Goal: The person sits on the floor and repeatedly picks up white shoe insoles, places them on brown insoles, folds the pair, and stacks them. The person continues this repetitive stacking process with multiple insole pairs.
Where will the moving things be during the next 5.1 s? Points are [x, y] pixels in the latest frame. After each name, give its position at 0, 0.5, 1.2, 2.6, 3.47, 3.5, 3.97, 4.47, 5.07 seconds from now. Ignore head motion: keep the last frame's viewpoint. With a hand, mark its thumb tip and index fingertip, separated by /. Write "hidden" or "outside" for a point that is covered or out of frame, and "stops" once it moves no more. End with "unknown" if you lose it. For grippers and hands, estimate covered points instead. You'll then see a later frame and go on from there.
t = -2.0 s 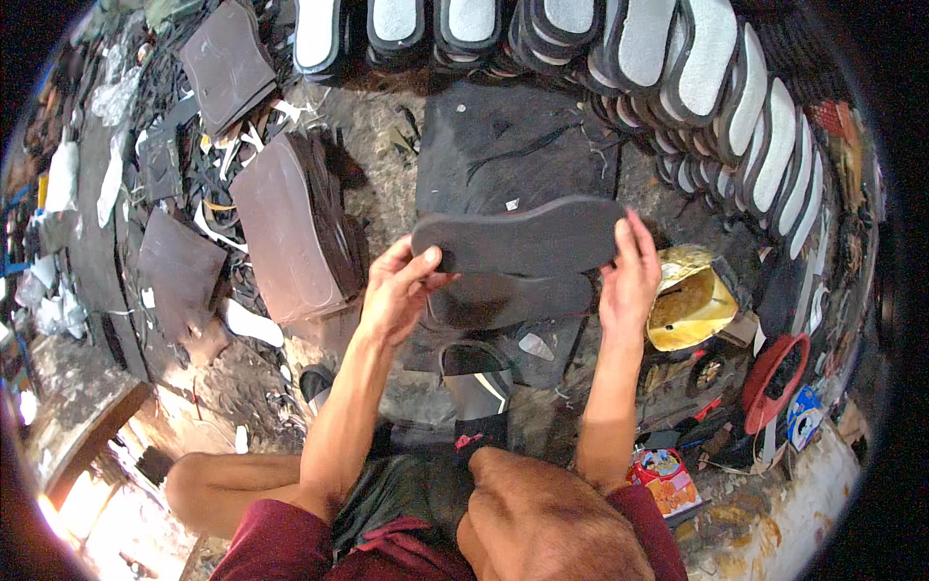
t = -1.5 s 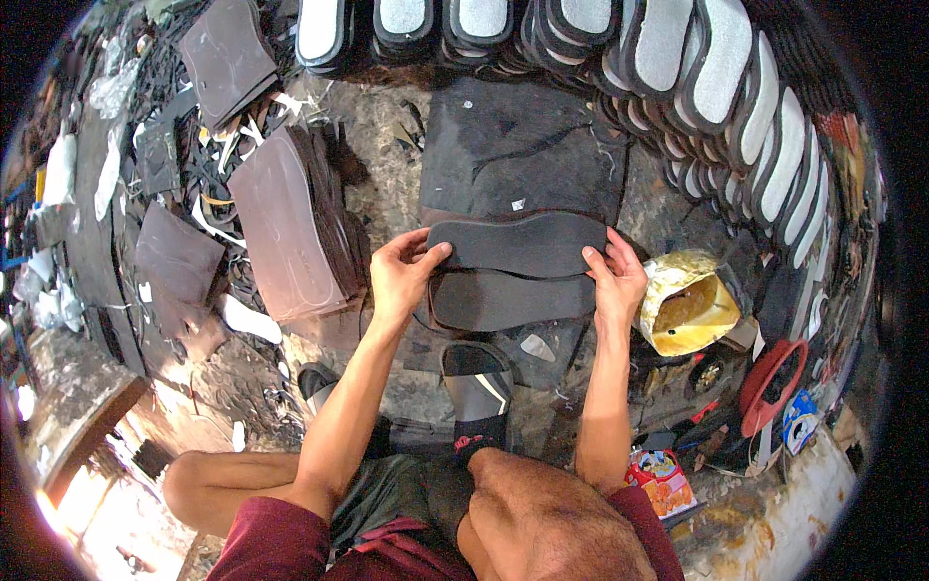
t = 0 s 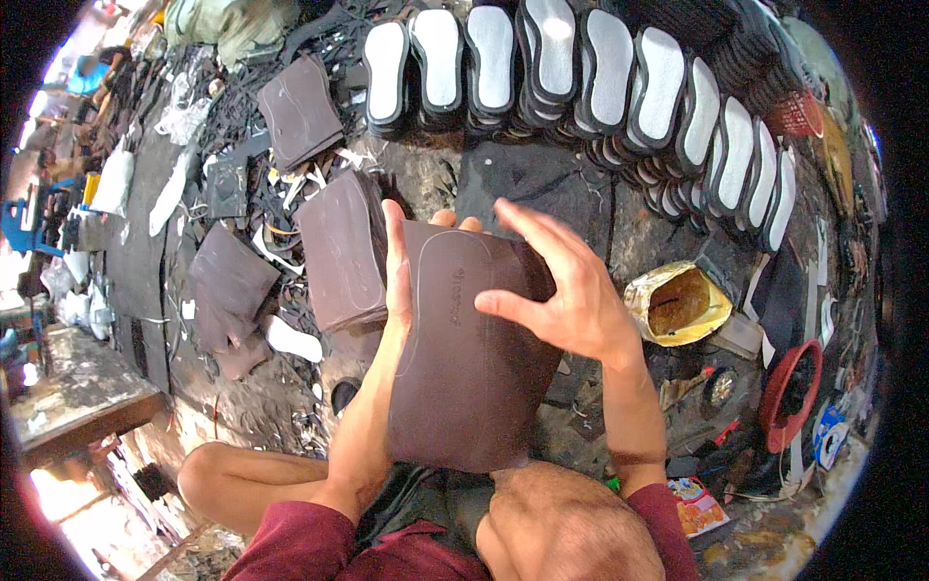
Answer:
black insole with white pad: [521, 275] [497, 274] hidden hidden hidden hidden hidden hidden hidden
brown insole cover sheet: [467, 346] [483, 351] [496, 331] [243, 243] stops
brown insole cover sheet: [340, 250] [340, 250] [340, 250] [359, 251] [345, 251] [341, 251] [479, 294] [522, 270] [522, 270]
black insole with white pad: [550, 48] [550, 48] [550, 48] [550, 48] [550, 48] [550, 48] [550, 48] [555, 24] [547, 9]
left hand: [369, 209]/[438, 210] [473, 345]/[454, 262] [468, 297]/[463, 282] [328, 204]/[326, 202] [310, 213]/[298, 207] [314, 216]/[303, 210] [524, 391]/[522, 359] [563, 114]/[568, 64] [429, 51]/[484, 35]
right hand: [491, 297]/[512, 228] [534, 320]/[563, 301] [532, 322]/[546, 252] [498, 305]/[503, 281] [521, 308]/[525, 289] [517, 310]/[521, 290] [528, 274]/[534, 243] [583, 127]/[587, 91] [700, 105]/[726, 96]

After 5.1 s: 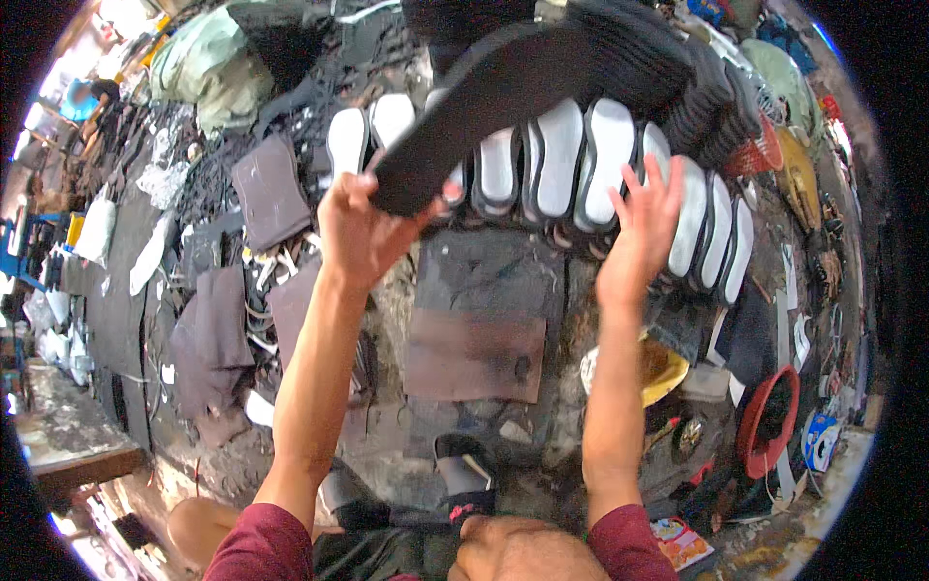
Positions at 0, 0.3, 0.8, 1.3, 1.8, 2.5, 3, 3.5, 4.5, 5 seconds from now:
brown insole cover sheet: [473, 357] [475, 347] [513, 350] [480, 361] [480, 361] [480, 361] [511, 303] [475, 311] [464, 323] [464, 323]
black insole with white pad: [479, 113] [593, 286] [596, 308] [487, 332] [487, 330] [500, 328] hidden hidden [453, 359] [453, 359]
black insole with white pad: [496, 163] [496, 163] [496, 163] [496, 163] [496, 163] [496, 163] [496, 163] [496, 163] [496, 163] [483, 121]
left hand: [372, 159]/[427, 132] [433, 344]/[398, 318] [481, 369]/[471, 338] [424, 332]/[412, 322] [425, 325]/[415, 318] [441, 333]/[461, 307] [479, 430]/[456, 378] [430, 390]/[434, 369] [471, 297]/[456, 277] [478, 155]/[468, 157]
right hand: [641, 183]/[673, 161] [686, 304]/[711, 276] [668, 347]/[680, 323] [560, 337]/[563, 320] [556, 341]/[559, 325] [539, 342]/[561, 327] [492, 351]/[515, 333] [512, 368]/[521, 324] [543, 324]/[561, 303] [518, 212]/[522, 193]

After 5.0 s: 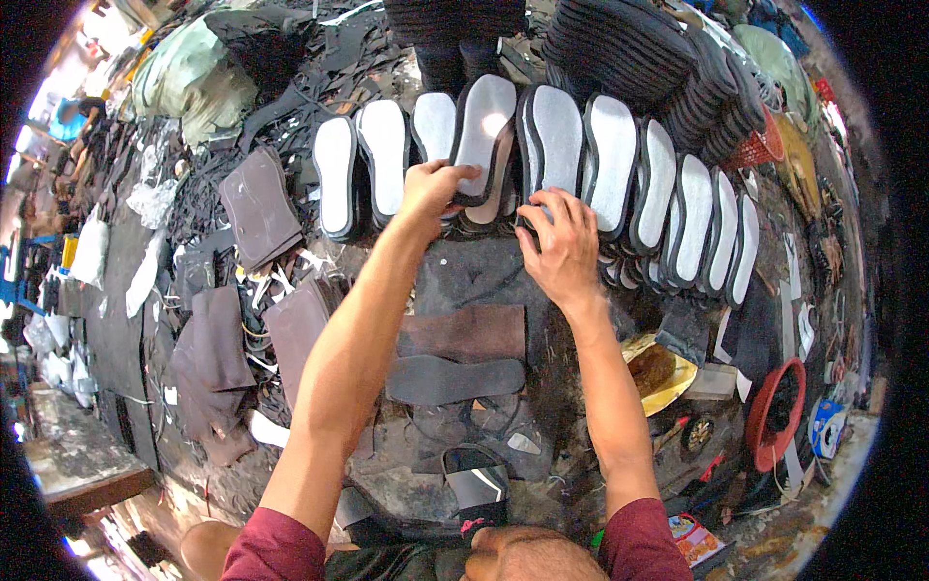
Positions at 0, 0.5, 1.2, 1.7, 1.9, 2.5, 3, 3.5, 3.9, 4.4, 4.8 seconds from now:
brown insole cover sheet: [462, 338] [462, 338] [462, 338] [462, 338] [462, 338] [507, 389] [492, 380] [486, 396] stops
black insole with white pad: [456, 379] [456, 379] [456, 379] [456, 379] [456, 379] [498, 423] [489, 413] [487, 415] stops
black insole with white pad: [482, 138] [453, 101] [490, 348] [532, 379] [620, 310] [618, 335] [584, 340] [482, 375] stops
left hand: [476, 171]/[466, 172] [414, 144]/[423, 127] [412, 384]/[411, 343] [395, 333]/[418, 307] [458, 392]/[469, 351] [456, 405]/[448, 389] [440, 371]/[418, 344] [433, 378]/[418, 363] [432, 370]/[421, 357] [425, 368]/[419, 357] [427, 364]/[417, 351]
right hand: [521, 231]/[525, 211] [492, 234]/[495, 214] [599, 227]/[596, 204] [643, 371]/[666, 318] [708, 321]/[727, 290] [691, 371]/[702, 356] [657, 366]/[673, 344] [557, 361]/[566, 339] [547, 373]/[563, 353] [542, 372]/[555, 356] [539, 376]/[572, 360]

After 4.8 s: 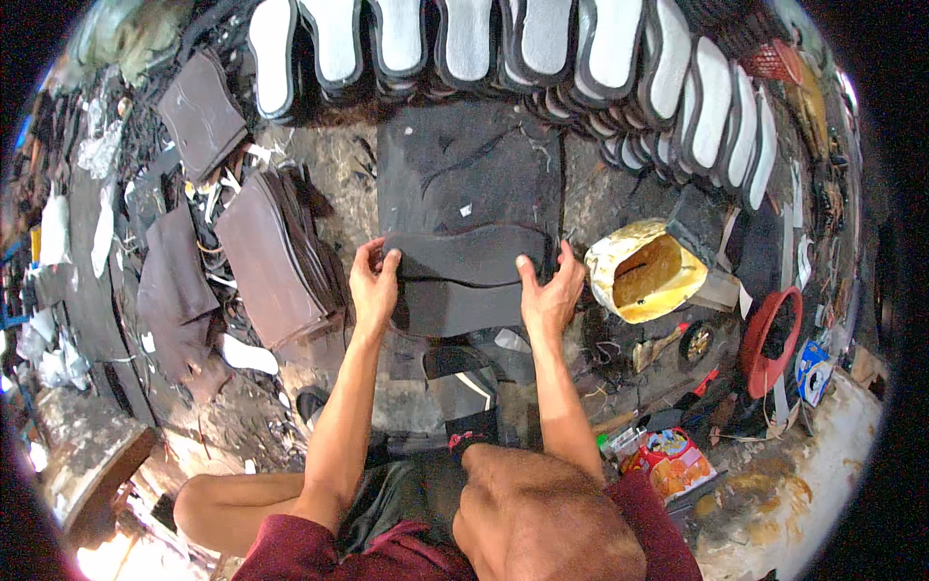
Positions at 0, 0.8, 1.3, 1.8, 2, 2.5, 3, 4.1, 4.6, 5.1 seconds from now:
brown insole cover sheet: [462, 283] [400, 413] [427, 399] [422, 376] [432, 383] [237, 275] [171, 264] stops
black insole with white pad: [464, 254] [398, 330] [431, 323] hidden hidden hidden hidden hidden hidden hidden
brown insole cover sheet: [270, 261] [270, 261] [270, 261] [270, 261] [270, 261] [270, 261] [283, 258] [283, 250] [321, 350] [426, 282]
left hand: [395, 251]/[384, 238] [346, 413]/[359, 289] [409, 407]/[401, 349] [438, 390]/[413, 306] [406, 335]/[426, 324] [152, 328]/[156, 317] [227, 222]/[222, 214] [236, 218]/[230, 212] [395, 411]/[389, 390] [415, 187]/[393, 127]
right hand: [526, 262]/[564, 244] [445, 382]/[463, 363] [466, 371]/[483, 367] [455, 380]/[472, 274] [461, 363]/[461, 309] [460, 246]/[476, 194] [431, 296]/[432, 267] [463, 301]/[464, 276] [377, 339]/[376, 284] [516, 221]/[560, 173]

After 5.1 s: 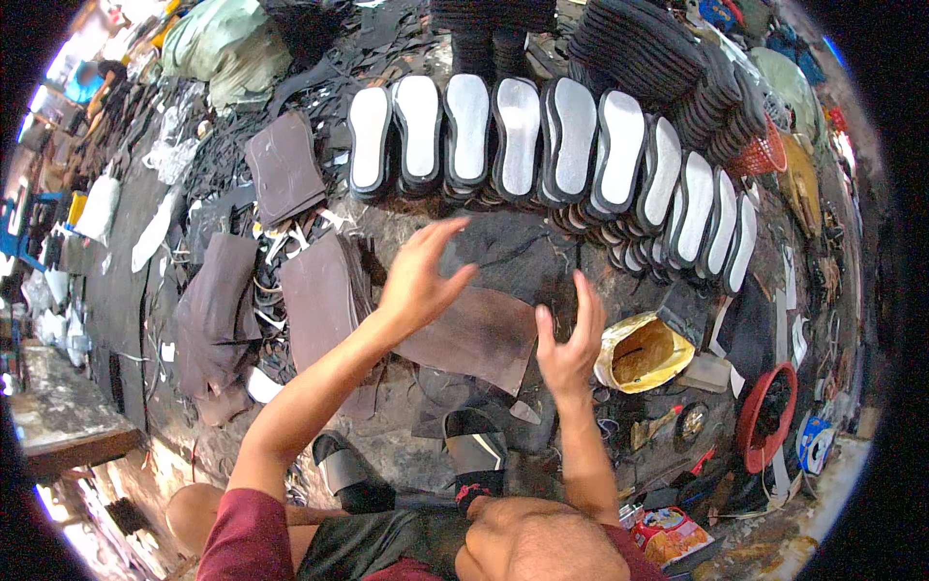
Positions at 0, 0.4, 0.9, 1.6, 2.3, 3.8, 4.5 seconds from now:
brown insole cover sheet: [467, 337] [467, 337] [467, 337] [467, 337] [467, 337] [493, 338] [491, 347]
black insole with white pad: [515, 137] [513, 120] [500, 218] [529, 333] [492, 414] [642, 312] [588, 286]
left hand: [471, 270]/[462, 221] [504, 192]/[512, 133] [465, 324]/[476, 281] [480, 415]/[495, 393] [491, 373]/[483, 318] [454, 331]/[434, 296] [445, 320]/[433, 287]
right hand: [543, 305]/[579, 269] [552, 211]/[548, 179] [504, 225]/[559, 140] [573, 296]/[596, 250] [509, 342]/[516, 317] [709, 374]/[731, 348] [659, 338]/[680, 314]

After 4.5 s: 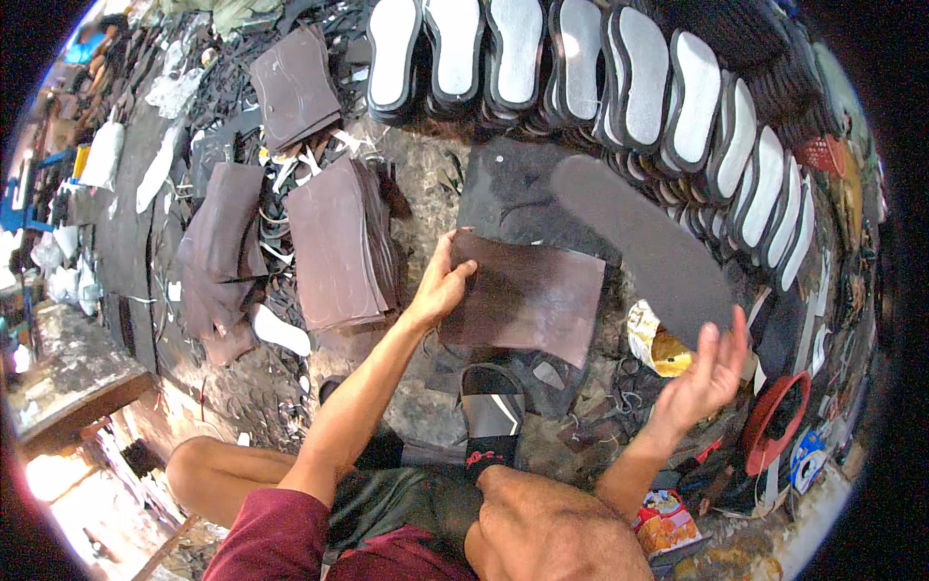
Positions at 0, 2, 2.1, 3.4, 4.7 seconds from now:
brown insole cover sheet: [523, 298] [572, 312] [576, 300] [527, 249] [507, 265]
black insole with white pad: [646, 254] hidden hidden [494, 289] [509, 313]
black insole with white pad: [578, 60] [578, 60] [578, 60] [578, 60] [556, 50]
left hand: [476, 263]/[464, 225] [505, 347]/[524, 310] [510, 371]/[532, 326] [555, 404]/[536, 324] [523, 120]/[495, 76]
right hand: [709, 328]/[733, 307] [541, 326]/[565, 310] [549, 318]/[579, 303] [541, 341]/[561, 294] [601, 134]/[658, 89]

